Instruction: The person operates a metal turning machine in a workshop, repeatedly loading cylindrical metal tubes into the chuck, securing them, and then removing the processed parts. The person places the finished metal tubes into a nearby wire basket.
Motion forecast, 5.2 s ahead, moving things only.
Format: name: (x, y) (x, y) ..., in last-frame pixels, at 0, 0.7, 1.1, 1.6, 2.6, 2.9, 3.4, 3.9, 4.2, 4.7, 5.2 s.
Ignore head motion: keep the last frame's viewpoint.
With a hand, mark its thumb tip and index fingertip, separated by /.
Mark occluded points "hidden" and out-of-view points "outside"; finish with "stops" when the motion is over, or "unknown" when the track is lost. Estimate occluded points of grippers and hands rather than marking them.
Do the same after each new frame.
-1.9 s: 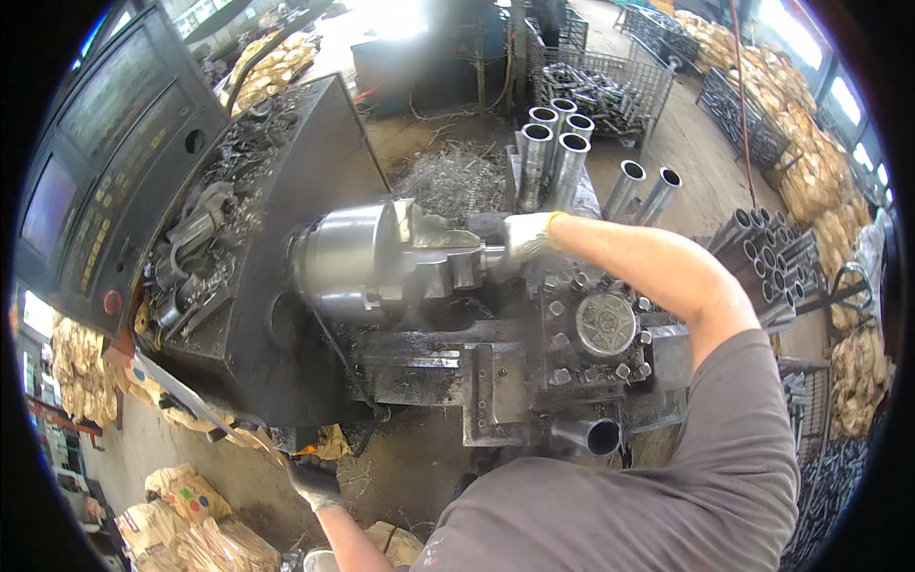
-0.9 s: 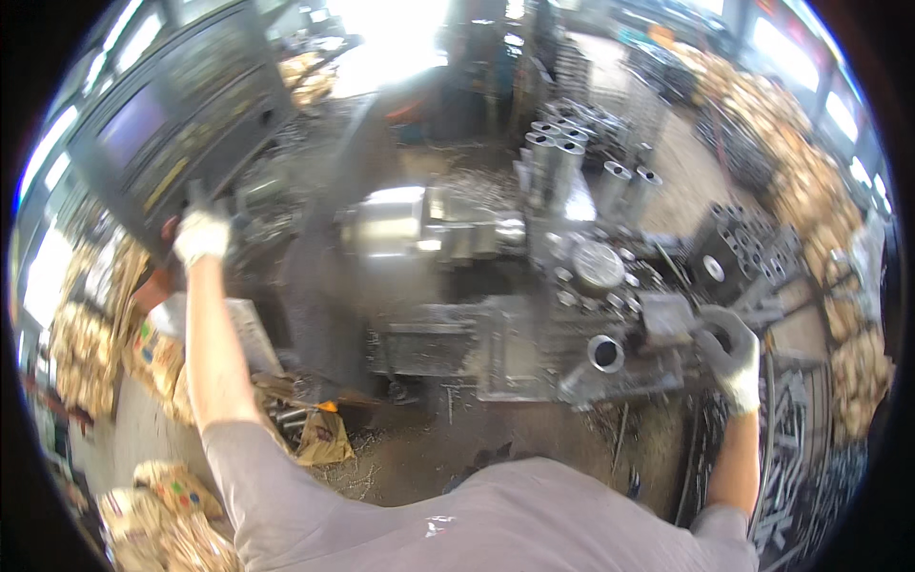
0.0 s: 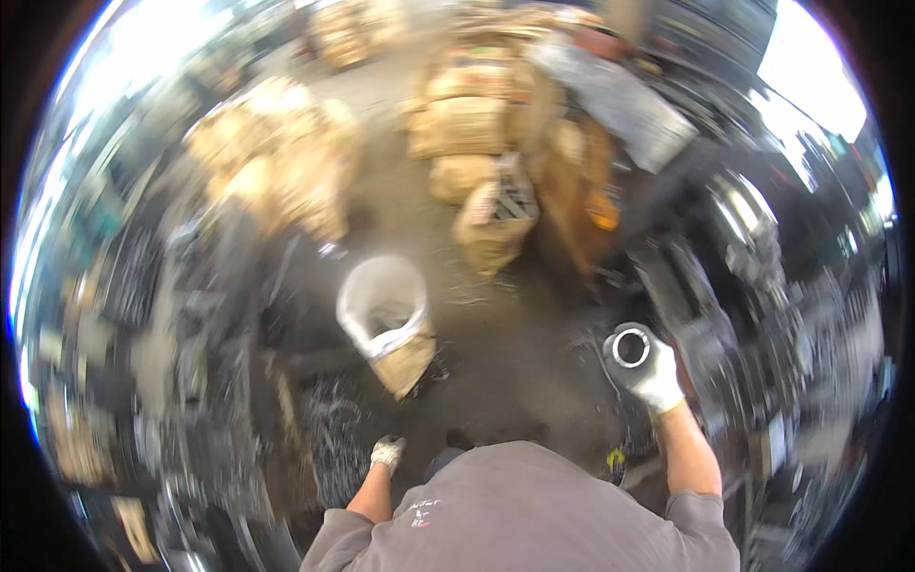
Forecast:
steel tube: (631, 350) (212, 443) stops
metal plug gauge with handle: hidden (176, 339) (176, 339) (176, 339) (188, 470) (185, 470) (178, 373) (192, 331) (186, 346) hidden hidden
left hand: (401, 437)/(397, 438) outside (256, 529)/(252, 542) (138, 490)/(132, 497) (190, 497)/(182, 496) (188, 497)/(181, 496) (188, 496)/(175, 493) outside outside (185, 548)/(167, 554) (186, 549)/(169, 553)
right hand: (610, 355)/(623, 330) (232, 453)/(224, 441) (226, 415)/(215, 417) (170, 356)/(162, 356) (193, 451)/(190, 446) (188, 453)/(187, 448) (178, 352)/(177, 349) (203, 323)/(204, 323) (179, 350)/(175, 348) (169, 456)/(162, 457) (194, 483)/(194, 478)

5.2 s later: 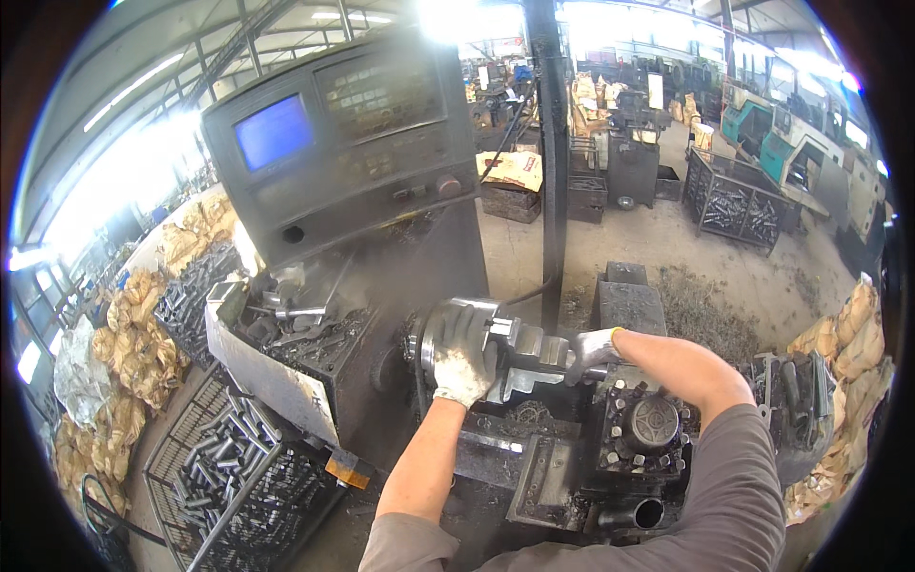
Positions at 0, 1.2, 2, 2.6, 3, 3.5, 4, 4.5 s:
steel tube: (632, 515) (632, 515) (623, 514) (494, 475) (561, 365) (581, 363) (566, 354) (551, 376)
split metal clamping sleeve: hidden (522, 500) (527, 542) (528, 464) (582, 377) hidden hidden hidden
left hand: (489, 347)/(482, 314) (524, 474)/(538, 475) (534, 510)/(551, 525) (470, 438)/(501, 438) (542, 436)/(543, 442) (422, 482)/(427, 480) (326, 482)/(338, 490) (341, 473)/(324, 460)
right hand: (576, 387)/(581, 377) (543, 546)/(553, 540) (591, 534)/(615, 503) (521, 482)/(540, 469) (577, 407)/(584, 346) (594, 391)/(588, 365) (573, 385)/(567, 361) (580, 470)/(571, 444)

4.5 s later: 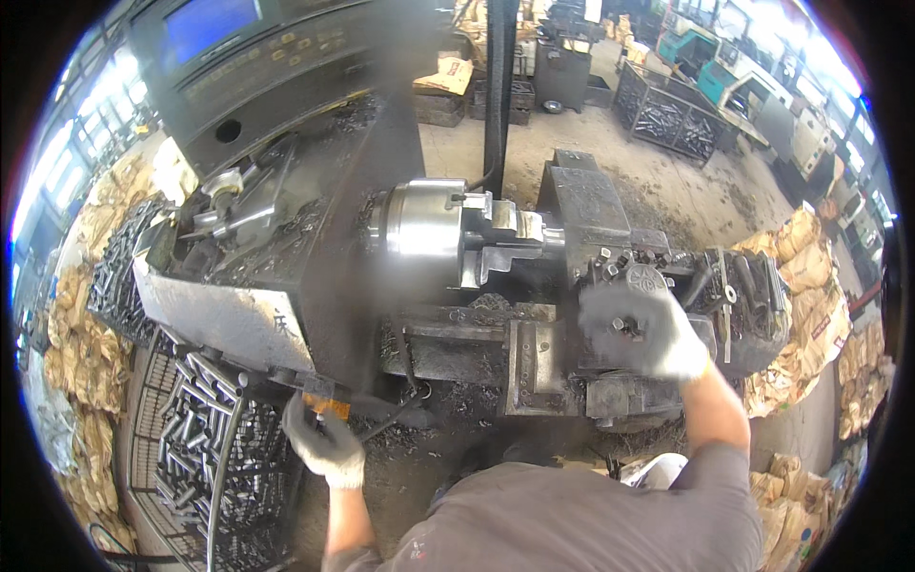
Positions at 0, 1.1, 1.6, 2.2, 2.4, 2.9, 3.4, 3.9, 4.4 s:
left hand: (323, 404)/(301, 392) outside outside outside outside outside unknown
right hand: (598, 337)/(586, 309) (433, 521)/(406, 522) outside unknown

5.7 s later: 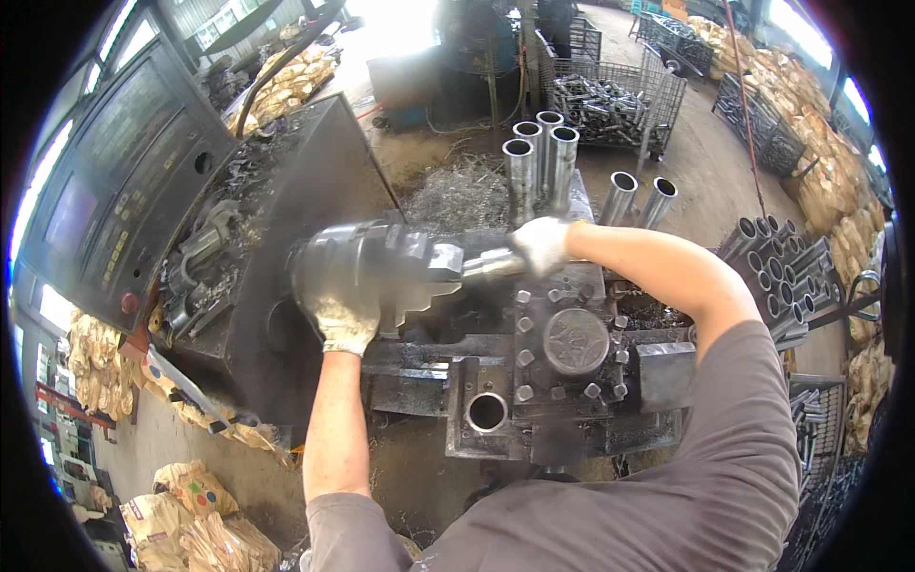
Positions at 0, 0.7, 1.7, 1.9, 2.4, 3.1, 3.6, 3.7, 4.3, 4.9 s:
steel tube: (496, 263) (392, 497) (575, 451) stops
steel tube: (486, 413) (486, 413) (489, 410) (455, 377) (393, 437) (469, 255) (475, 273) (498, 273) (475, 275) (480, 278)
split metal clamping sleeve: (479, 266) (456, 474) (467, 457) (467, 457) (447, 436) (489, 258) hidden hidden hidden hidden
left hand: (371, 276)/(349, 241) (422, 496)/(456, 443) (489, 412)/(463, 368) (477, 379)/(458, 348) (351, 394)/(396, 389) (430, 350)/(437, 342) (333, 449)/(343, 449) (303, 455)/(318, 454) (287, 447)/(295, 456) (181, 275)/(155, 251)
right hand: (534, 284)/(526, 257) (449, 513)/(452, 483) (554, 442)/(575, 416) (546, 485)/(553, 458) (458, 435)/(473, 421) (533, 267)/(512, 223) (490, 298)/(495, 274) (506, 284)/(509, 267) (490, 285)/(488, 251) (696, 427)/(701, 392)

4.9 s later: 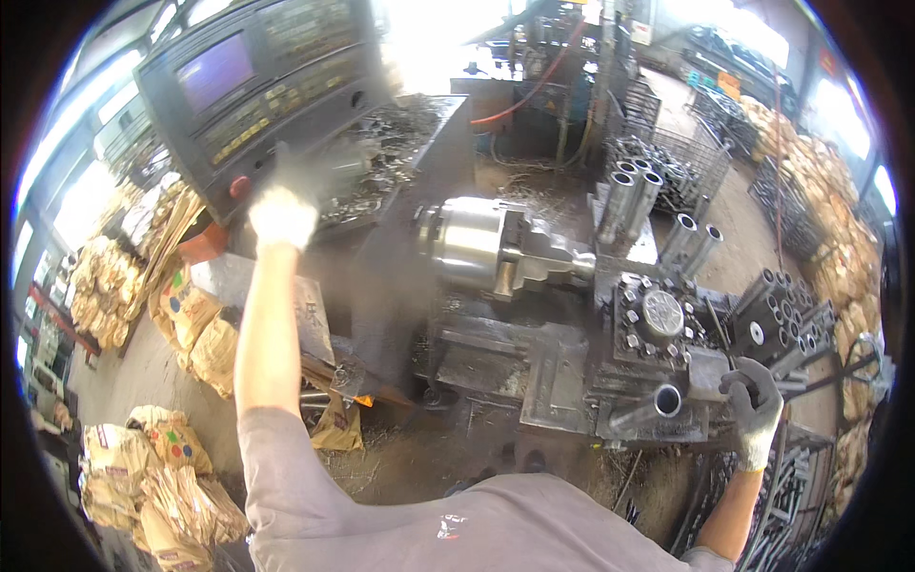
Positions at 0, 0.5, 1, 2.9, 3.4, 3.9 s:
steel tube: (646, 410) (646, 410) (607, 437) hidden hidden hidden
left hand: (311, 184)/(286, 153) (425, 409)/(425, 401) outside outside unknown
right hand: (739, 387)/(742, 360) (710, 431)/(714, 407) (585, 436)/(592, 421) unknown

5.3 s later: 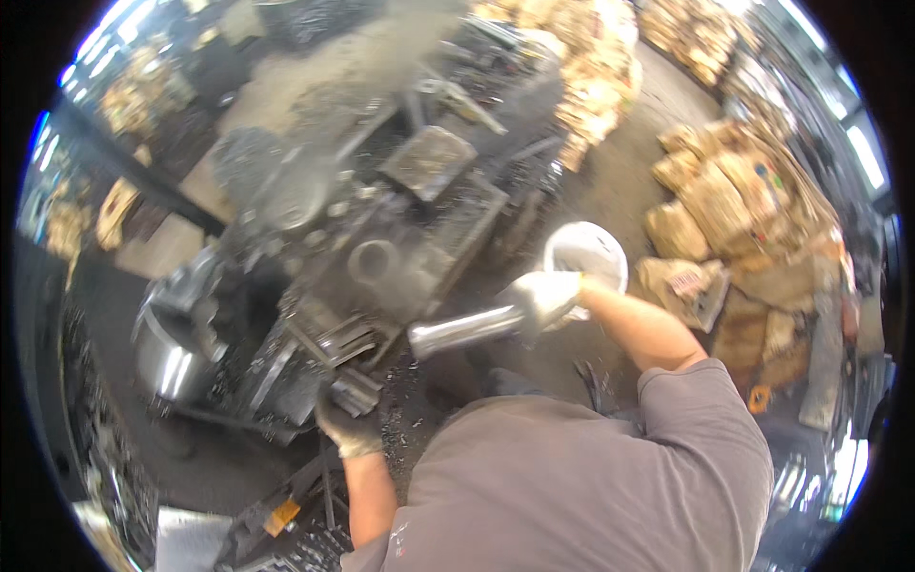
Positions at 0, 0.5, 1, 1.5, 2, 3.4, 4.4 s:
steel tube: (383, 272) (383, 272) (337, 414) (292, 357) (243, 216) (198, 264) hidden
split metal clamping sleeve: (355, 390) (343, 398) (355, 336) (292, 346) (246, 210) hidden hidden
left hand: (319, 382)/(341, 365) (302, 383)/(326, 361) (303, 386)/(332, 374) (253, 377)/(265, 329) (298, 389)/(293, 381) (126, 423)/(100, 420) (660, 491)/(660, 484)
right hand: (526, 341)/(512, 316) (495, 260)/(483, 220) (388, 343)/(356, 329) (311, 385)/(314, 344) (265, 194)/(246, 189) (339, 243)/(293, 216) outside

